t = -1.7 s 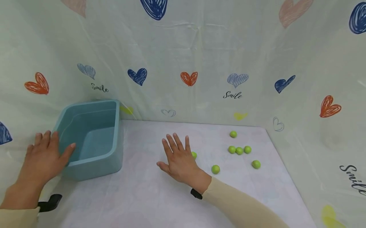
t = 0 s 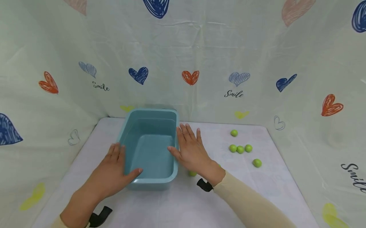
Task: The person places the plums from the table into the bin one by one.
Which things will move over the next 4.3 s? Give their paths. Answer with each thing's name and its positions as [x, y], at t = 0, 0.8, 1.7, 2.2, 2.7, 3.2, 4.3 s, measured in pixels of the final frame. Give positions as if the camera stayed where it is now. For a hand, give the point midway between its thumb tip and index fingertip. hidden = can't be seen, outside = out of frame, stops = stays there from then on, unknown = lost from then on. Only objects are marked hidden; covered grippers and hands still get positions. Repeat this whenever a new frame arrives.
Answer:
blue plastic bin: [149, 149] [157, 156] stops
green plum: [217, 168] [217, 168] [217, 168] [217, 168] [216, 168] [219, 157] [158, 144]
left hand: [128, 160] [135, 156] unknown
right hand: [171, 138] [179, 141] [191, 140] [218, 167] [218, 170] [221, 160] [163, 145]

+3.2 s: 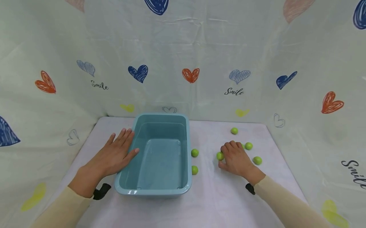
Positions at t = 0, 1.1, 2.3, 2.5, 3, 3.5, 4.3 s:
green plum: [220, 156] [162, 143] [147, 183] [144, 189] stops
right hand: [222, 158] [163, 144] unknown

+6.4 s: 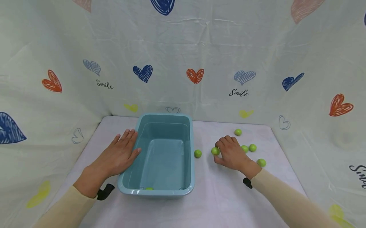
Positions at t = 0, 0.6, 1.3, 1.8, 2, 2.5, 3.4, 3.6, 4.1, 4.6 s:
green plum: [216, 151] [206, 131] [179, 129] [166, 138] [162, 140] [159, 145] [158, 148] [158, 148] [176, 144] [176, 144]
right hand: [216, 152] [208, 133] [181, 129] [168, 138] [164, 141] [161, 147] [160, 150] [160, 150] [159, 149] [167, 140]

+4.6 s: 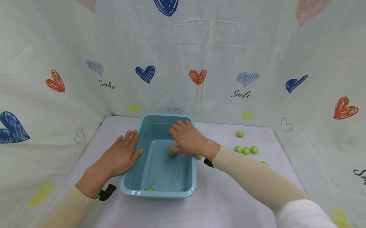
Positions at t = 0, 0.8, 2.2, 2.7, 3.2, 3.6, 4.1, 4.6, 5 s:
green plum: [199, 156] [199, 156] [201, 154] [206, 149] [212, 139] [208, 131] [184, 134] [166, 149] [163, 153]
right hand: [168, 141] [204, 148] [201, 155] [207, 150] [213, 140] [209, 131] [184, 136] [166, 150] [162, 154]

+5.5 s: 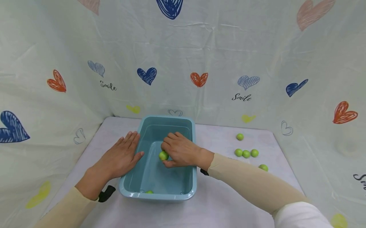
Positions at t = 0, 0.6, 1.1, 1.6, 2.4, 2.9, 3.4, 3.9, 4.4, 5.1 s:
green plum: [164, 156] [163, 156] [163, 156] [163, 171] stops
green plum: hidden hidden hidden hidden hidden hidden hidden hidden [205, 151] [210, 137]
right hand: [163, 157] [163, 157] [162, 157] [162, 155] [193, 135] [198, 159] [190, 165] [191, 163] [205, 153] [212, 139]

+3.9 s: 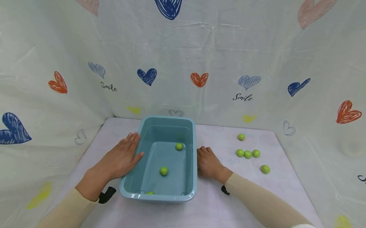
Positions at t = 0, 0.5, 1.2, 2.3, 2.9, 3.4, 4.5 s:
green plum: hidden [206, 152] [210, 138] [194, 131] [173, 141] [167, 148] [167, 163]
right hand: [192, 164] [206, 153] [212, 139] [195, 133] [173, 143] [166, 149] [165, 147]

